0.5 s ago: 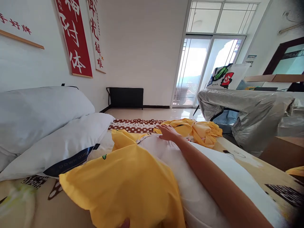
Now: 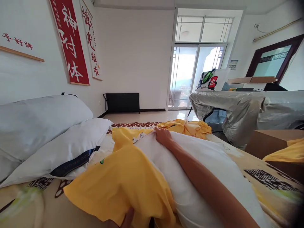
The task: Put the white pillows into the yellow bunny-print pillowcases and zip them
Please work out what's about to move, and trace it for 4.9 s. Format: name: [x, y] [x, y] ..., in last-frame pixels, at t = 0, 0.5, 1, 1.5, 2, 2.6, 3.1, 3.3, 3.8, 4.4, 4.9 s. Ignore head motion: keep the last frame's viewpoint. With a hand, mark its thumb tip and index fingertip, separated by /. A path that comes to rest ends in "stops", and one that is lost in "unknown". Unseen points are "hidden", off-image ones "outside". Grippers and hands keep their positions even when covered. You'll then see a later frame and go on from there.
yellow bunny-print pillowcase: [126, 181] [128, 122] [134, 149] [125, 147] [120, 147] [122, 146] [122, 146] [123, 148] [119, 151] [116, 150] [121, 152]
white pillow: [197, 174] [207, 130] [198, 143] [178, 139] [173, 142] [174, 138] [174, 136] [178, 140] [168, 141] [165, 140] [171, 140]
right hand: [158, 132]/[155, 131] [182, 93]/[177, 93] [169, 140]/[164, 136] [131, 120]/[128, 117] [124, 119]/[132, 120] [149, 145]/[145, 146] [150, 125]/[150, 128] [125, 119]/[122, 119] [112, 123]/[117, 128] [117, 122]/[121, 128] [114, 126]/[119, 131]

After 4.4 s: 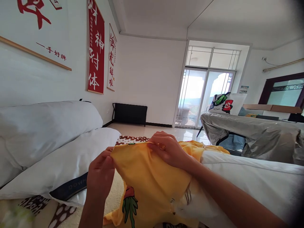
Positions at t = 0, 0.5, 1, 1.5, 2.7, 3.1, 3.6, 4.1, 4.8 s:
yellow bunny-print pillowcase: [150, 184] [153, 186] [153, 188] [153, 189] [153, 188] [153, 189] [152, 188] [152, 185] [151, 188]
white pillow: [237, 189] [240, 188] [237, 187] [232, 186] stops
left hand: [110, 154]/[113, 157] [130, 161]/[129, 160] [118, 152]/[121, 152] [120, 160]/[122, 157] [109, 165]/[118, 158] [130, 158]/[128, 151] [129, 157]/[125, 152] [134, 164]/[135, 158] [129, 158]/[127, 156]
right hand: [149, 143]/[152, 150] [145, 147]/[148, 153] [132, 153]/[134, 156] [133, 151]/[132, 155] [134, 148]/[139, 151] [133, 149]/[137, 151] [133, 147]/[134, 154] [142, 140]/[146, 148] [138, 151]/[143, 154]

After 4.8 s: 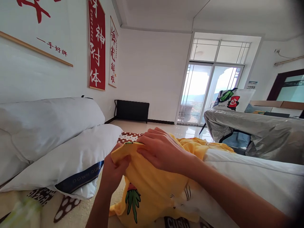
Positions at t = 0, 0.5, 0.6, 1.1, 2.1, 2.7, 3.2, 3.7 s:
yellow bunny-print pillowcase: [153, 185] [154, 187] [153, 187] [153, 187] [154, 188] [153, 183] [154, 178] [149, 167]
white pillow: [240, 187] [240, 188] [242, 189] [242, 189] [240, 189] [245, 192] [244, 198] [242, 206]
left hand: [131, 154]/[129, 152] [131, 152]/[129, 154] [128, 151]/[129, 151] [117, 151]/[118, 149] [131, 158]/[129, 155] [130, 152]/[124, 153] [130, 152]/[131, 154] [102, 143]/[104, 146]
right hand: [140, 148]/[145, 151] [142, 152]/[144, 158] [143, 152]/[144, 158] [140, 147]/[139, 149] [137, 146]/[137, 150] [139, 150]/[148, 154] [161, 137]/[169, 140] [163, 141]/[163, 134]

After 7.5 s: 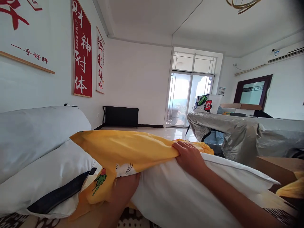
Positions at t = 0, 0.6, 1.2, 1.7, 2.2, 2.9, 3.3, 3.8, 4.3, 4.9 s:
yellow bunny-print pillowcase: [126, 155] [124, 158] [122, 151] [121, 152] [118, 151] [118, 152] [120, 152] [120, 156] [123, 157] [127, 158]
white pillow: [190, 189] [199, 193] [192, 187] [192, 186] [187, 178] [186, 176] [186, 177] [185, 176] [190, 177] [185, 170]
left hand: [136, 170]/[140, 164] [169, 191]/[167, 170] [133, 171]/[141, 162] [114, 164]/[117, 158] [112, 166]/[116, 156] [116, 170]/[119, 164] [118, 171]/[121, 166] [121, 174]/[124, 173] [125, 176]/[125, 181] [131, 175]/[131, 172]
right hand: [179, 152]/[173, 150] [170, 162]/[169, 166] [157, 155]/[155, 150] [154, 165]/[149, 159] [142, 183]/[135, 174] [140, 204]/[132, 198] [155, 219]/[147, 211] [150, 196]/[153, 203] [143, 195]/[145, 200] [147, 174]/[149, 182]

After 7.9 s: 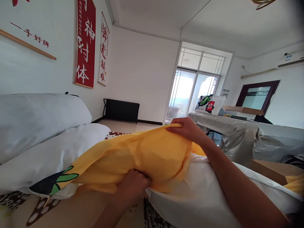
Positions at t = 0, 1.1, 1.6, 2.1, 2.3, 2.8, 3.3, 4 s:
yellow bunny-print pillowcase: [135, 158] [136, 163] [135, 158] [137, 161] [131, 160] [127, 155] [121, 155] [128, 156]
white pillow: [209, 193] [227, 198] [205, 193] [197, 191] [194, 190] [203, 189] [195, 188] [196, 184]
left hand: [145, 189]/[146, 190] [172, 183]/[175, 170] [170, 157]/[173, 158] [171, 172]/[174, 171] [159, 173]/[163, 172] [150, 156]/[156, 158] [149, 145]/[151, 141] [161, 154]/[165, 154]
right hand: [165, 129]/[172, 132] [183, 184]/[178, 168] [173, 170]/[172, 167] [167, 159]/[163, 158] [173, 160]/[171, 159] [178, 177]/[168, 167] [148, 170]/[150, 151] [153, 150]/[152, 140]

